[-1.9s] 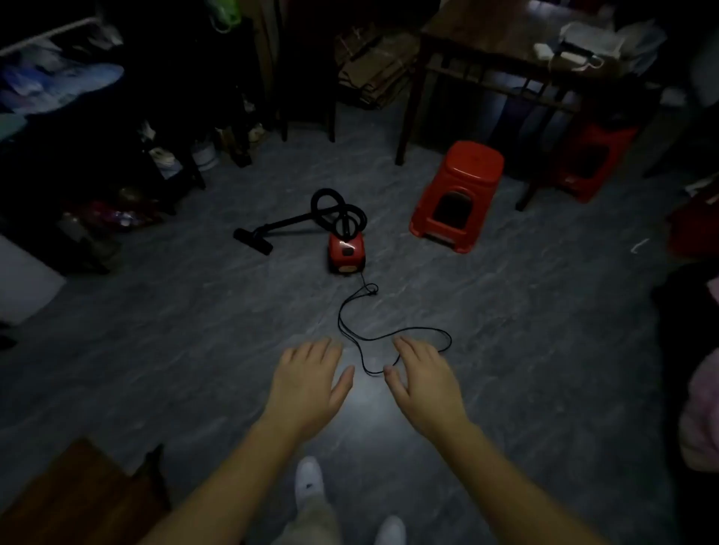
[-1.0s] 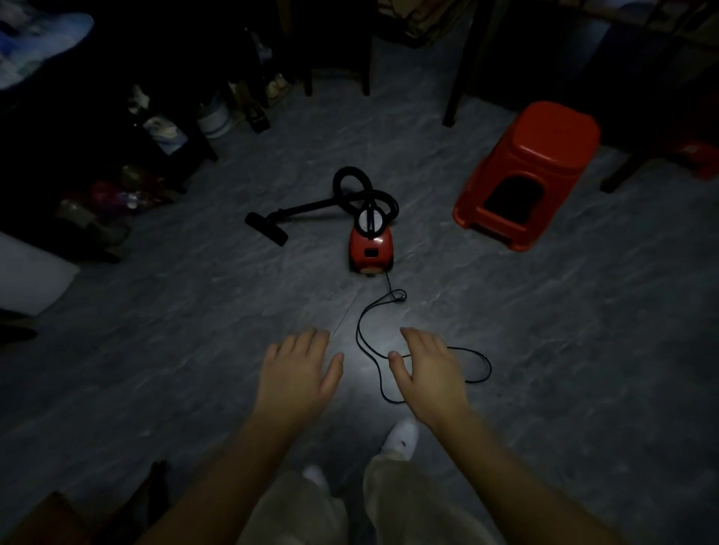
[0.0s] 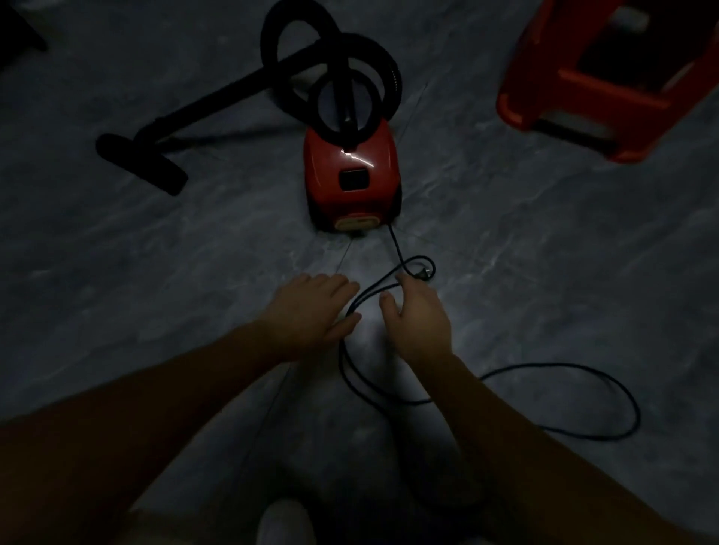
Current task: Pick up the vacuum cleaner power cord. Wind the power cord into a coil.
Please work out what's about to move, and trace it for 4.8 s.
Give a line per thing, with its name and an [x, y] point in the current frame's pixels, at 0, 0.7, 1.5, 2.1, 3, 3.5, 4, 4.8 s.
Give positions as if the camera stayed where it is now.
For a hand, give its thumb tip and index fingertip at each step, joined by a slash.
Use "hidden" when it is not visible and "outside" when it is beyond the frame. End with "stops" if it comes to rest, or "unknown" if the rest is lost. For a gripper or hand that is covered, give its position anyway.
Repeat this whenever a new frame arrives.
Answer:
black vacuum power cord: [395, 399] [356, 374] [439, 273] [438, 258] [427, 249] [428, 257] [437, 259] [430, 266]
left hand: [359, 315]/[351, 287] [353, 305]/[352, 282] [415, 191]/[400, 159] [391, 187]/[389, 189] [404, 168]/[401, 161] [409, 172]/[408, 154] [430, 201]/[427, 179] [389, 172]/[390, 162]
right hand: [384, 292]/[397, 277] [391, 303]/[391, 293] [470, 170]/[464, 169] [476, 184]/[472, 183] [438, 186]/[435, 176] [435, 193]/[428, 193] [469, 162]/[456, 158] [483, 171]/[473, 174]

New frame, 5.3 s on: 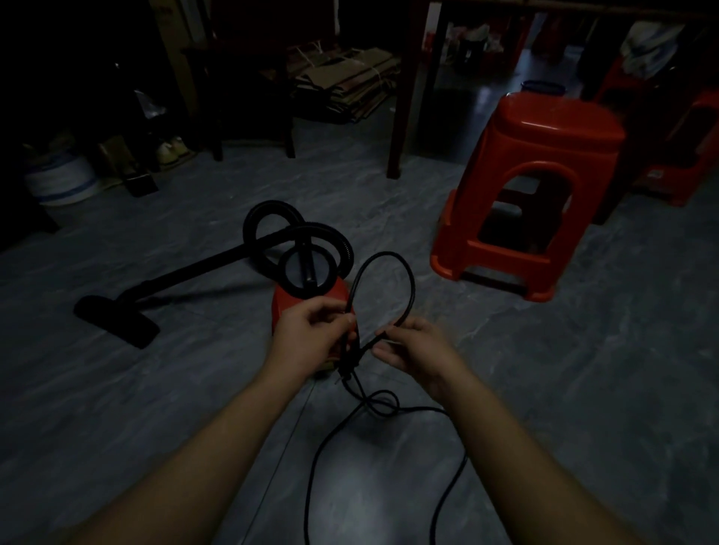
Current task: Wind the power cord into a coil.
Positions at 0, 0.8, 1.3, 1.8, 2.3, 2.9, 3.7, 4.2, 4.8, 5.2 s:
black vacuum power cord: [371, 398] [375, 398] [378, 405] [379, 401] [380, 398] [381, 393] [380, 403] [373, 398] [370, 419] [366, 397]
left hand: [351, 318]/[350, 308] [337, 331]/[343, 298] [333, 345]/[344, 312] [356, 335]/[351, 314] [358, 317]/[343, 314] [352, 318]/[349, 301] [351, 320]/[345, 311] [341, 310]/[335, 294] [377, 341]/[365, 311] [358, 342]/[352, 338]
right hand: [385, 332]/[382, 328] [403, 322]/[415, 308] [406, 313]/[422, 289] [360, 343]/[363, 326] [373, 320]/[375, 320] [385, 305]/[378, 302] [383, 310]/[381, 308] [382, 320]/[377, 309] [369, 329]/[365, 327] [392, 298]/[387, 291]

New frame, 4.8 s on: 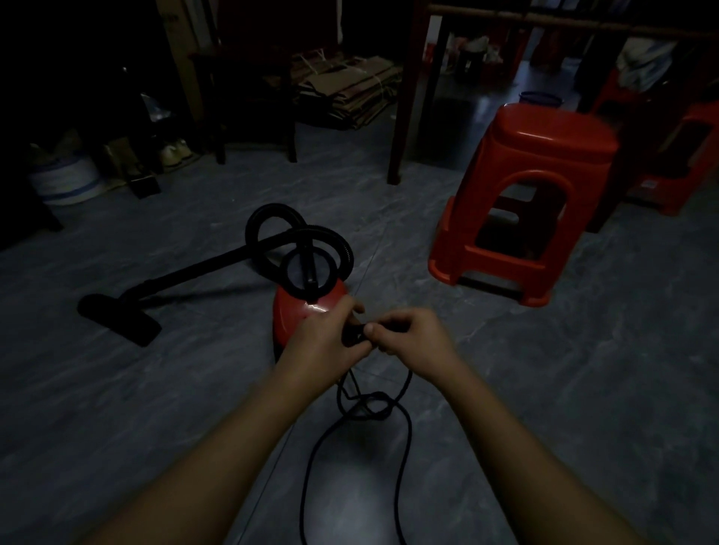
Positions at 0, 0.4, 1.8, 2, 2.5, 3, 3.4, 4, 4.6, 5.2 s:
black vacuum power cord: [368, 414] [364, 393] [366, 359] [367, 355] [366, 387] [375, 374] [363, 384] [361, 379] [365, 389] [367, 360]
left hand: [376, 338]/[365, 310] [357, 340]/[352, 336] [345, 290]/[360, 307] [348, 289]/[356, 298] [364, 306]/[370, 313] [351, 294]/[362, 313] [366, 303]/[364, 307] [364, 316]/[362, 310] [368, 321]/[365, 317] [348, 319]/[352, 316]
right hand: [368, 327]/[364, 325] [391, 297]/[386, 291] [408, 296]/[403, 304] [415, 292]/[409, 297] [377, 317]/[375, 324] [400, 298]/[395, 303] [378, 307]/[370, 315] [400, 303]/[394, 301] [384, 310]/[378, 319] [411, 302]/[404, 300]

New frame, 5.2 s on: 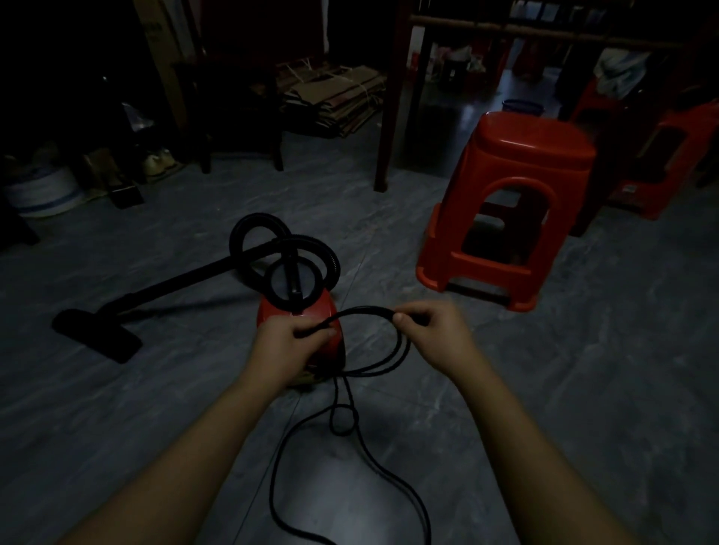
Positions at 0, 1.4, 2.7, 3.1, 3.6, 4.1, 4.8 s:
left hand: [331, 333]/[335, 329] [335, 299]/[338, 319] [349, 313]/[347, 332] [344, 316]/[347, 326] [331, 310]/[336, 317] [316, 304]/[321, 312] [313, 313]/[316, 318]
right hand: [395, 314]/[387, 311] [388, 298]/[380, 304] [361, 321]/[362, 329] [397, 294]/[391, 299] [400, 336]/[398, 331] [406, 320]/[403, 329] [397, 306]/[392, 311]

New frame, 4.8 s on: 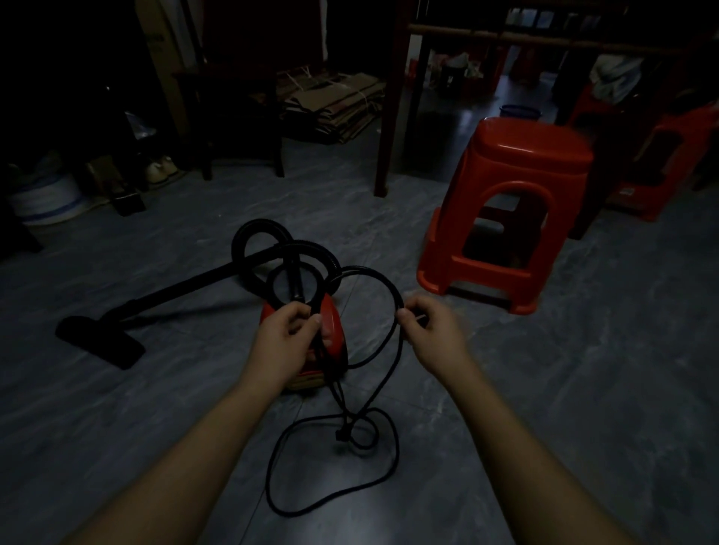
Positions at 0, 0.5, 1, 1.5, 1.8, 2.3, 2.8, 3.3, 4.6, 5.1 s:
black vacuum power cord: [353, 366] [354, 377] [352, 356] [351, 371] [350, 380] [368, 349] [354, 357] [354, 359] [350, 375] [350, 375]
left hand: [316, 317]/[319, 322] [314, 323]/[321, 329] [307, 310]/[315, 313] [306, 325]/[310, 328] [307, 333]/[313, 335] [310, 314]/[314, 316] [330, 330]/[330, 332] [347, 350]/[334, 334] [328, 304]/[337, 315] [345, 329]/[339, 320]
right hand: [400, 309]/[395, 314] [409, 322]/[410, 313] [405, 352]/[410, 346] [385, 392]/[384, 390] [393, 373]/[390, 377] [429, 302]/[426, 306] [391, 314]/[385, 321] [390, 313]/[384, 320] [354, 340]/[357, 340] [340, 332]/[344, 332]

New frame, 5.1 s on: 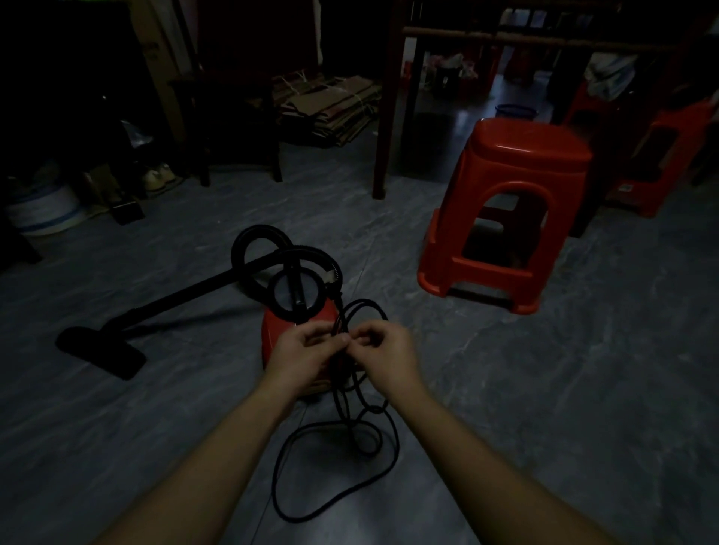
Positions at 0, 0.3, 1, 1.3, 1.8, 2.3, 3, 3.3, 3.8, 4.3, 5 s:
black vacuum power cord: [354, 382] [349, 389] [350, 394] [355, 400] [346, 388] [340, 400] [341, 399] [351, 386] [349, 382] [348, 384] [351, 373]
left hand: [348, 336]/[342, 326] [336, 327]/[331, 320] [351, 348]/[351, 339] [351, 358]/[350, 343] [333, 331]/[333, 325] [327, 320]/[328, 318] [347, 320]/[341, 331] [341, 311]/[342, 328] [322, 298]/[331, 321] [328, 309]/[330, 327] [333, 311]/[334, 316]
right hand: [343, 339]/[347, 338] [340, 345]/[338, 331] [360, 316]/[371, 301] [382, 305]/[395, 296] [381, 331]/[384, 327] [367, 339]/[367, 329] [361, 335]/[357, 333] [376, 312]/[371, 316] [390, 308]/[382, 308] [377, 317]/[369, 320] [387, 296]/[378, 304]

